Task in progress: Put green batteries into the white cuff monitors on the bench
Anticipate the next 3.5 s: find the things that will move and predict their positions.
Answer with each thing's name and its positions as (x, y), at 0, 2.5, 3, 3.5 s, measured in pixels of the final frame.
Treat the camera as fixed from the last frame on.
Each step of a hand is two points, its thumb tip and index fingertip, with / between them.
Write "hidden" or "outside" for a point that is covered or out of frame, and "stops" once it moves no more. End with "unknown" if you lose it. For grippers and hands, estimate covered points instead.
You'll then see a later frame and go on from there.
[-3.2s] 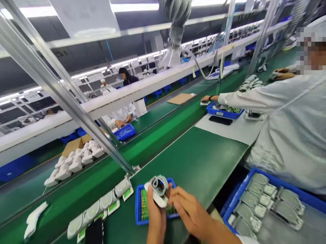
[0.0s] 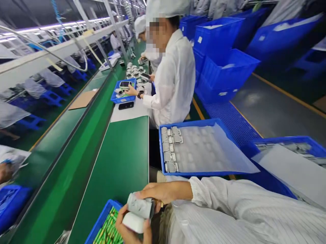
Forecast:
white wrist monitor with grey cuff: (138, 212) (183, 154) stops
left hand: (149, 212)/(130, 202) outside outside outside
right hand: (133, 196)/(144, 204) (163, 193)/(163, 192) unknown

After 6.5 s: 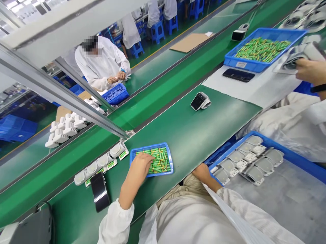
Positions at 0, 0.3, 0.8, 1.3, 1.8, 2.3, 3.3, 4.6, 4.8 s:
left hand: (151, 161)/(156, 159) (155, 167)/(156, 170) (158, 169)/(161, 172) (154, 168)/(158, 172) (151, 159)/(154, 155) (153, 155)/(155, 150) (158, 157)/(163, 154) (157, 158)/(157, 156) (158, 158)/(158, 158)
right hand: (190, 166)/(191, 165) (191, 167)/(192, 165) (192, 167)/(193, 165) (191, 167)/(192, 165) (192, 167)/(192, 165) (191, 166)/(192, 165) (190, 166)/(189, 165) (195, 170)/(194, 172) (196, 171)/(193, 173)

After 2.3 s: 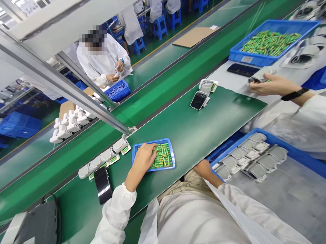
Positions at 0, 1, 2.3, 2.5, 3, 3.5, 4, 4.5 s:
white wrist monitor with grey cuff: (200, 101) (200, 101) (200, 101) (200, 101) (198, 102) (184, 124) (153, 171) (143, 173)
left hand: (155, 150)/(157, 145) (160, 152)/(165, 149) (158, 153)/(159, 151) (160, 153)/(159, 153) (133, 164)/(135, 162) (149, 158)/(151, 154) (141, 164)/(161, 159) (133, 169)/(153, 155)
right hand: (193, 162)/(193, 161) (192, 163)/(190, 162) (196, 166)/(195, 168) (197, 166)/(194, 168) (201, 103)/(208, 98) unknown

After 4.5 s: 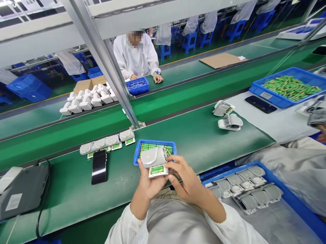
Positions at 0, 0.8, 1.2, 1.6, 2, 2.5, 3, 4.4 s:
white wrist monitor with grey cuff: (155, 161) (147, 149) (151, 151) (152, 149) (149, 147) (158, 148) (243, 193) hidden
white wrist monitor with grey cuff: (230, 123) (230, 123) (230, 123) (230, 123) (230, 123) (230, 123) (230, 123) (211, 134)
left hand: (141, 157)/(159, 151) (144, 141)/(143, 145) (147, 140)/(146, 144) (149, 140)/(147, 145) (145, 138)/(148, 142) (166, 152)/(155, 139) (213, 191)/(218, 182) (225, 127)/(223, 123)
right hand: (172, 172)/(164, 166) (161, 165)/(154, 157) (158, 164)/(152, 160) (160, 165)/(153, 158) (162, 164)/(154, 153) (177, 146)/(172, 152) (246, 193)/(248, 196) (233, 139)/(228, 136)

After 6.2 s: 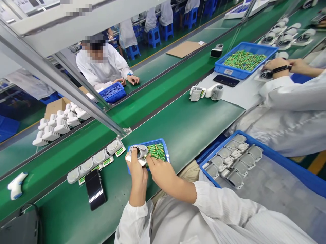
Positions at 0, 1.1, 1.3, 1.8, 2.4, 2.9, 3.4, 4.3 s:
white wrist monitor with grey cuff: (138, 155) (229, 177) (229, 178) (228, 177) (229, 177) hidden hidden hidden
white wrist monitor with grey cuff: (215, 92) (215, 92) (215, 92) (215, 92) (215, 92) (215, 92) (215, 92) (205, 89)
left hand: (137, 146)/(134, 149) (232, 169)/(238, 169) (234, 170)/(238, 169) (232, 170)/(236, 167) (229, 183)/(228, 169) (235, 182)/(226, 170) (234, 184)/(229, 170) (188, 153)/(185, 148)
right hand: (154, 166)/(147, 156) (237, 183)/(239, 186) (236, 181)/(237, 185) (226, 176)/(227, 179) (232, 179)/(234, 185) (229, 166)/(236, 168) (230, 167)/(234, 169) (208, 90)/(210, 86)

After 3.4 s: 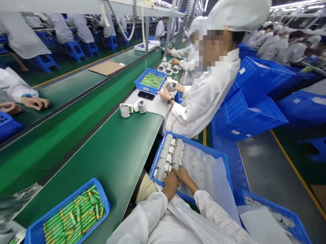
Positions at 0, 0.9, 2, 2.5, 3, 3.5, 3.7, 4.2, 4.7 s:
white wrist monitor with grey cuff: (140, 106) (134, 110) outside outside (70, 224) (68, 220) (68, 219) (71, 225) (63, 230)
left hand: (179, 184)/(174, 173) (132, 186)/(130, 179) outside/(48, 222) outside/(55, 228) (41, 230)/(61, 202) (42, 225)/(58, 202) (42, 232)/(63, 204) (47, 229)/(71, 203) (45, 233)/(65, 209)
right hand: (173, 170)/(176, 169) (136, 111)/(136, 108) outside (82, 223)/(69, 226) (71, 206)/(77, 203) (70, 203)/(79, 196) (73, 205)/(81, 200) (77, 205)/(88, 198) (76, 209)/(86, 198)

